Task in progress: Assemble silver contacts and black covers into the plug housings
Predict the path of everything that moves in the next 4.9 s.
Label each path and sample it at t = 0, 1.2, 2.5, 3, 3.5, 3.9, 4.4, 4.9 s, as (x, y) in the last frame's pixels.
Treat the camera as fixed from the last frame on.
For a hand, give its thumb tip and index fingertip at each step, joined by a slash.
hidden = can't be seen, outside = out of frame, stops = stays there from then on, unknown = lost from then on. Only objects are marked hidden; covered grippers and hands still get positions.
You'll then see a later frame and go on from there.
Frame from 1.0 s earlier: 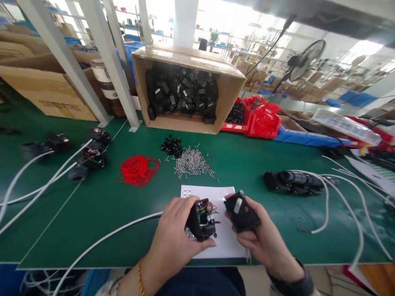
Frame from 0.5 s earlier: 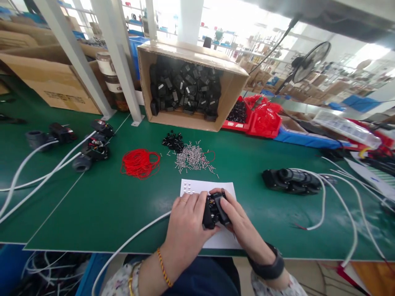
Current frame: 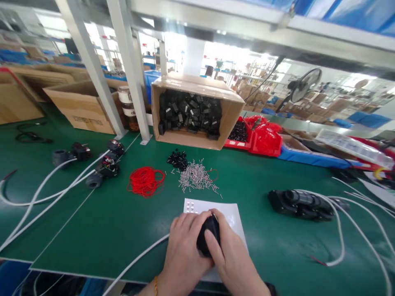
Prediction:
black plug housing with white cable: (204, 237) (190, 241) (203, 221) stops
black plastic cover: (210, 234) (201, 239) hidden hidden hidden hidden hidden hidden
black tweezers: hidden (218, 236) (220, 185) (219, 190) (217, 196) (215, 203) (216, 205) (226, 197)
left hand: (206, 243)/(212, 217) (197, 248)/(196, 221) (183, 185)/(186, 186) (184, 196)/(182, 183) (173, 196)/(175, 188) (174, 197)/(175, 193) (180, 208)/(184, 212) (184, 207)/(181, 211)
right hand: (207, 232)/(210, 211) (204, 252)/(199, 229) (223, 193)/(223, 195) unknown

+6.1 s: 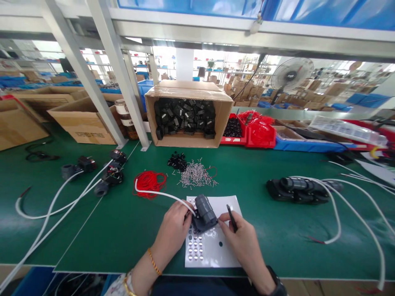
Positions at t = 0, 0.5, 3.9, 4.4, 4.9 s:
black plug housing with white cable: (204, 214) (204, 214) hidden outside outside
left hand: (189, 214)/(195, 213) (181, 205)/(187, 201) unknown

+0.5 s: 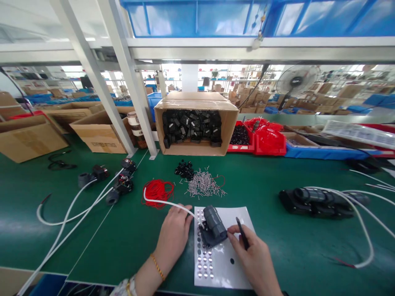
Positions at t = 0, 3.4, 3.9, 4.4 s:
black plug housing with white cable: (213, 227) hidden outside outside

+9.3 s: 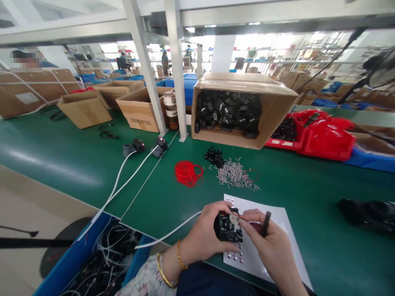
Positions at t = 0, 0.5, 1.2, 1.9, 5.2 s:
black plug housing with white cable: (229, 226) (236, 221) (237, 220) (230, 218) hidden
black tweezers: (265, 224) (258, 245) (258, 238) (297, 182) (327, 175)
left hand: (242, 258)/(232, 215) (250, 251)/(243, 208) (236, 232)/(241, 211) (235, 236)/(233, 206) unknown
right hand: (243, 219)/(243, 221) (244, 235)/(240, 227) (244, 227)/(243, 223) (271, 184)/(270, 186) (311, 184)/(313, 181)

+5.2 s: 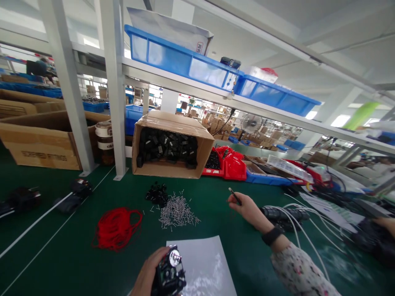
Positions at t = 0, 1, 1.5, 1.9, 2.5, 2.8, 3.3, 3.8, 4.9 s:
black plug housing with white cable: hidden (185, 273) (187, 271) (181, 274) (185, 275) (185, 273) (186, 275) (187, 276) (188, 281)
black tweezers: (235, 197) (230, 215) (241, 212) (189, 278) (203, 241) (197, 236) (186, 236) (177, 238) (196, 241)
red rubber sealing ring: hidden hidden (227, 218) outside (193, 279) (185, 275) (182, 277) (183, 277) (186, 279)
right hand: (229, 206)/(230, 204) (227, 222)/(230, 224) (233, 218)/(239, 224) (185, 291)/(186, 295) (196, 247)/(200, 254) (191, 245)/(195, 250) (181, 247)/(183, 253) (181, 251)/(186, 251) (194, 254)/(195, 258)

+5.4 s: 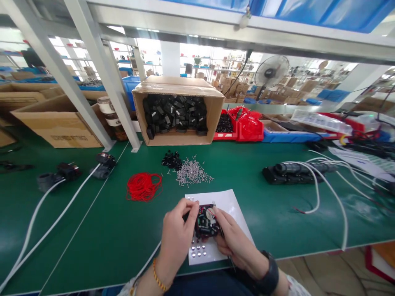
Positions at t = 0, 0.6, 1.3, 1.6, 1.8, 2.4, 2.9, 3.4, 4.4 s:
black tweezers: (218, 220) (221, 216) (221, 220) (220, 221) (220, 221) (222, 219) (180, 149) (187, 142) (218, 220)
left hand: (198, 208)/(199, 209) (197, 220)/(194, 195) (198, 228)/(193, 195) (198, 232)/(193, 196) (198, 234)/(193, 197) (210, 236)/(199, 201) (213, 243)/(203, 208) (208, 244)/(198, 203) (211, 239)/(202, 208)
right hand: (212, 206)/(206, 214) (215, 221)/(206, 214) (207, 226)/(204, 213) (205, 227)/(201, 214) (204, 227)/(200, 214) (213, 227)/(212, 233) (176, 152)/(176, 151) (181, 150)/(183, 150) (212, 222)/(210, 225)

